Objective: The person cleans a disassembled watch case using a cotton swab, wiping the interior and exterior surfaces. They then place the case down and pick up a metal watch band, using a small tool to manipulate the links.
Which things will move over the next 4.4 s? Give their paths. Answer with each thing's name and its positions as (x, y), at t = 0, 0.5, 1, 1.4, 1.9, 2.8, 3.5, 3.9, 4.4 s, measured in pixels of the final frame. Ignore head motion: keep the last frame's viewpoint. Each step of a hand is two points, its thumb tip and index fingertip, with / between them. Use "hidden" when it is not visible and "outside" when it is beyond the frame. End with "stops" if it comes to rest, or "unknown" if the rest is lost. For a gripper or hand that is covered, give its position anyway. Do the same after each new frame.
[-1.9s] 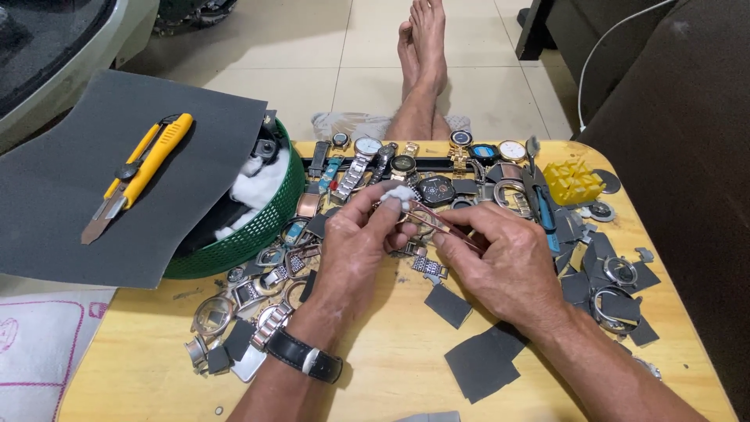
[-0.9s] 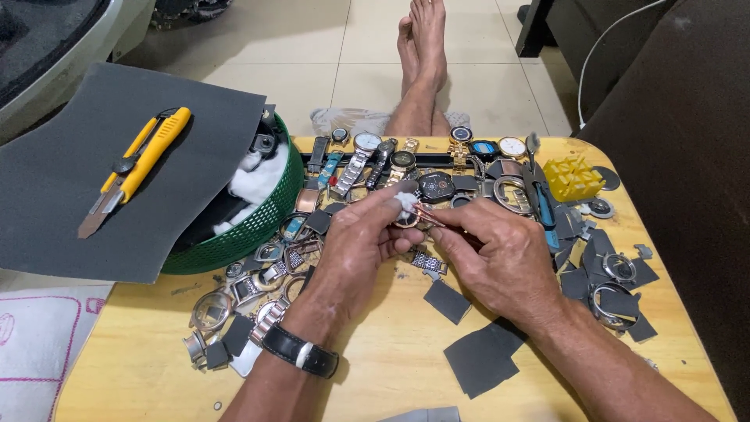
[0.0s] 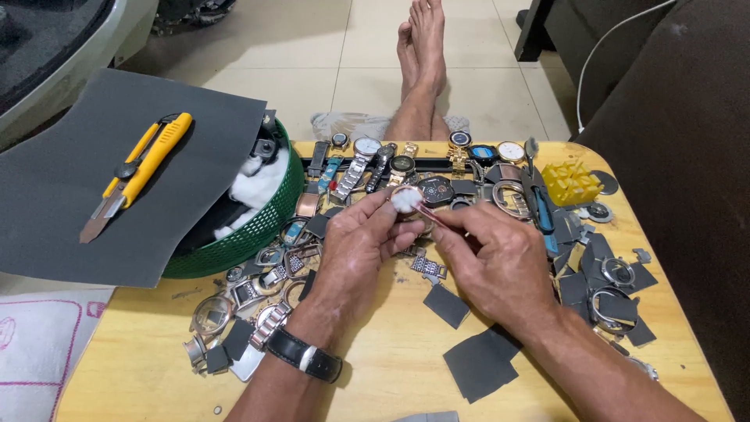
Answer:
right hand: (445, 228)/(436, 216) (447, 221)/(442, 210) (448, 229)/(440, 217) (446, 227)/(439, 214) (435, 242)/(436, 222) (449, 223)/(441, 212) (437, 233)/(430, 221) (448, 227)/(443, 216) (449, 235)/(442, 222)

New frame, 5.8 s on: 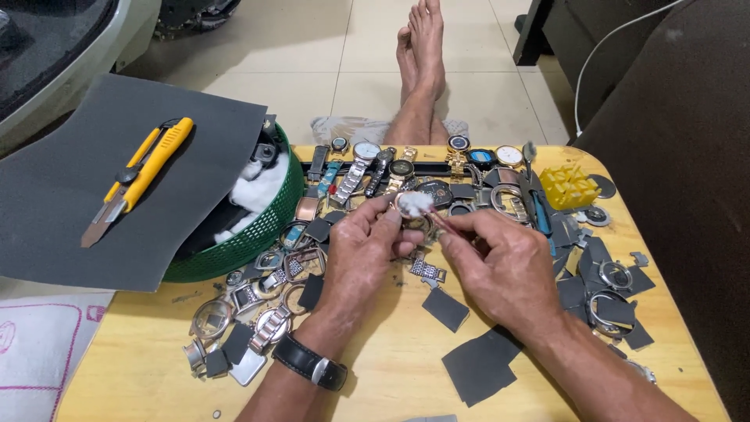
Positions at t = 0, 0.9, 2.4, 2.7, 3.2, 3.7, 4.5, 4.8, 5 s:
white cotton wad: (416, 203) (417, 202) (414, 199) (410, 207) (415, 197) (429, 188) (412, 204) (421, 194) (409, 207)
right hand: (454, 239)/(447, 226) (453, 237)/(450, 225) (448, 235)/(443, 223) (447, 243)/(440, 231) (447, 234)/(443, 221) (456, 230)/(462, 216) (446, 241)/(441, 227) (453, 234)/(448, 222) (447, 244)/(440, 230)

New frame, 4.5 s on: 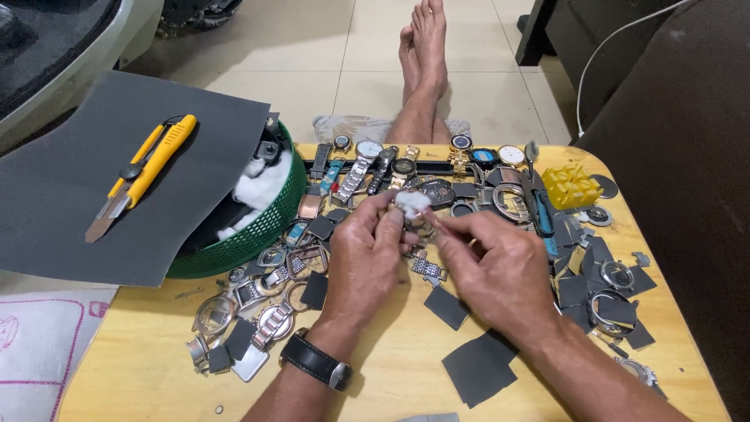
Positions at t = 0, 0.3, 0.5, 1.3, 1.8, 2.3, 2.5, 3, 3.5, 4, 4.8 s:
reddish metal tweezers: (443, 227) (454, 221) (442, 231) (441, 223) (452, 229) (449, 236) (447, 228) (444, 231) (448, 230) (463, 220) (452, 223)
white cotton wad: (412, 203) (422, 193) (409, 206) (411, 199) (421, 202) (414, 208) (416, 201) (412, 204) (416, 206) (432, 189) (422, 197)
left hand: (394, 215)/(400, 195) (387, 206)/(393, 194) (384, 206)/(391, 196) (397, 215)/(403, 202) (399, 218)/(406, 206) (403, 219)/(413, 206) (398, 217)/(406, 205) (404, 223)/(410, 205) (399, 217)/(397, 202) (401, 215)/(395, 199) (404, 220)/(402, 202)
right hand: (446, 240)/(441, 226) (453, 233)/(449, 221) (448, 243)/(441, 229) (445, 235)/(437, 223) (459, 238)/(450, 227) (450, 249)/(444, 231) (450, 239)/(441, 226) (446, 242)/(439, 231) (453, 241)/(448, 229) (462, 231)/(461, 216) (456, 235)/(452, 225)

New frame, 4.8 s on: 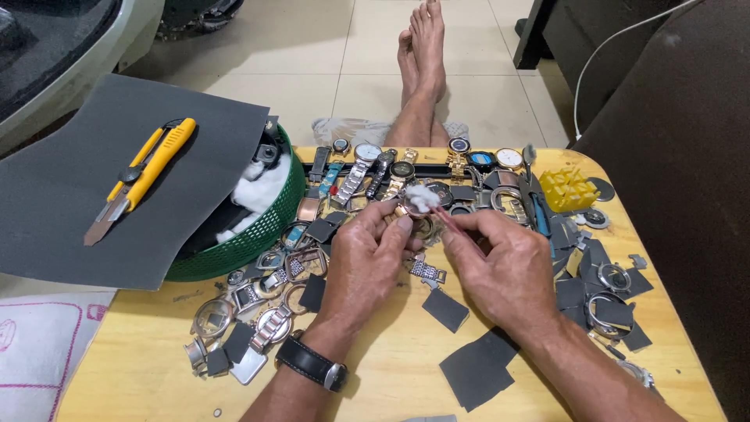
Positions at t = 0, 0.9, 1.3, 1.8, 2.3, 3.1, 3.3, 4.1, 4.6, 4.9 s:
rose-gold watch case: (416, 204) (418, 206) (415, 202) (416, 202) (417, 204) (417, 204) (419, 204) (399, 205) (409, 210) (412, 210)
white cotton wad: (422, 198) (425, 193) (413, 203) (416, 202) (414, 203) (411, 203) (425, 192) (405, 202) (407, 208) (406, 209)
left hand: (405, 221)/(402, 204) (405, 223)/(408, 204) (404, 219)/(408, 202) (405, 219)/(408, 203) (406, 220)/(408, 201) (408, 221)/(410, 204) (407, 222)/(407, 205) (391, 201)/(395, 204) (397, 211)/(404, 211) (387, 209)/(402, 212)
right hand: (456, 237)/(453, 226) (457, 235)/(452, 222) (448, 244)/(443, 231) (449, 241)/(444, 228) (449, 243)/(442, 229) (444, 243)/(440, 228) (458, 235)/(454, 222) (454, 239)/(449, 223) (450, 245)/(442, 225) (446, 246)/(438, 227)

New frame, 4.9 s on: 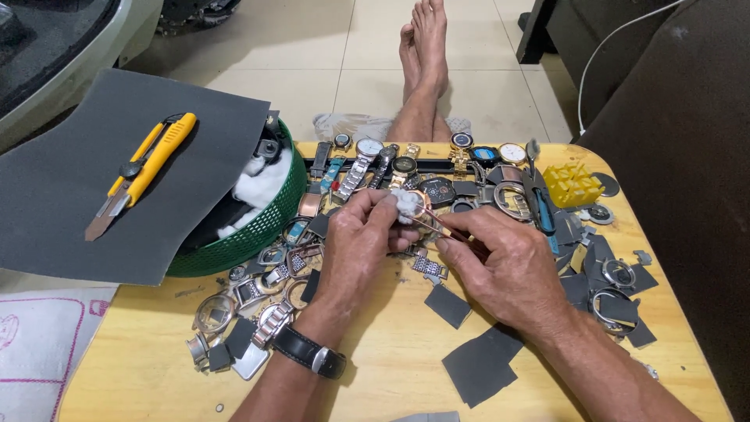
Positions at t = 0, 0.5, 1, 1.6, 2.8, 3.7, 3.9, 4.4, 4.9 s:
left hand: (387, 204)/(401, 207) (388, 207)/(402, 204) (394, 202)/(403, 197) (390, 213)/(407, 205) (386, 206)/(391, 191) stops
right hand: (445, 241)/(437, 221) (450, 233)/(441, 220) (448, 235)/(439, 222) (446, 233)/(439, 221) (449, 237)/(441, 226) (443, 245)/(441, 229) (437, 250)/(428, 234) (438, 242)/(442, 223) (440, 246)/(429, 229)

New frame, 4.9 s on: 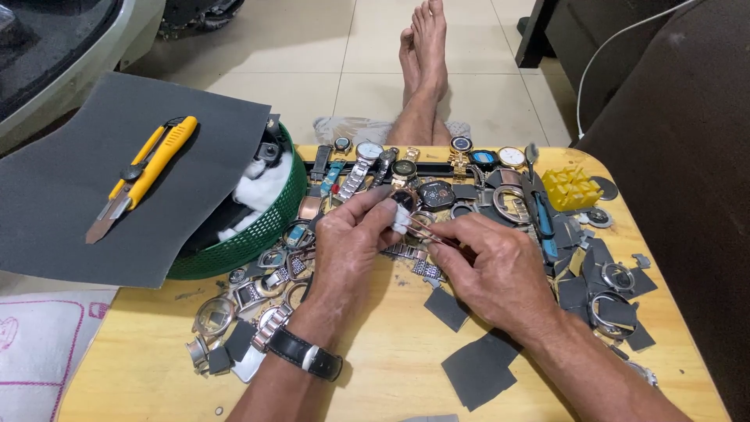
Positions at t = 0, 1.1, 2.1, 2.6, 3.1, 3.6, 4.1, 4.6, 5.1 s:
reddish metal tweezers: (435, 236) (444, 220) (440, 226) (445, 222) (442, 225) (445, 220) (448, 224) (439, 228) (444, 218)
white cotton wad: (401, 219) (412, 197) (405, 201) (413, 195) (409, 199) (415, 196) (417, 201) (409, 205) (412, 196)
left hand: (395, 206)/(391, 192) (388, 201)/(402, 208) (396, 215)/(395, 194) (394, 216)/(394, 196) (402, 213)/(403, 195) (397, 216)/(399, 197) stops
right hand: (440, 248)/(430, 232) (446, 230)/(441, 218) (437, 235)/(433, 224) (445, 231)/(438, 219) (443, 235)/(438, 222) (451, 229)/(442, 217) (454, 237)/(447, 223) (444, 242)/(439, 230) (447, 231)/(442, 219)

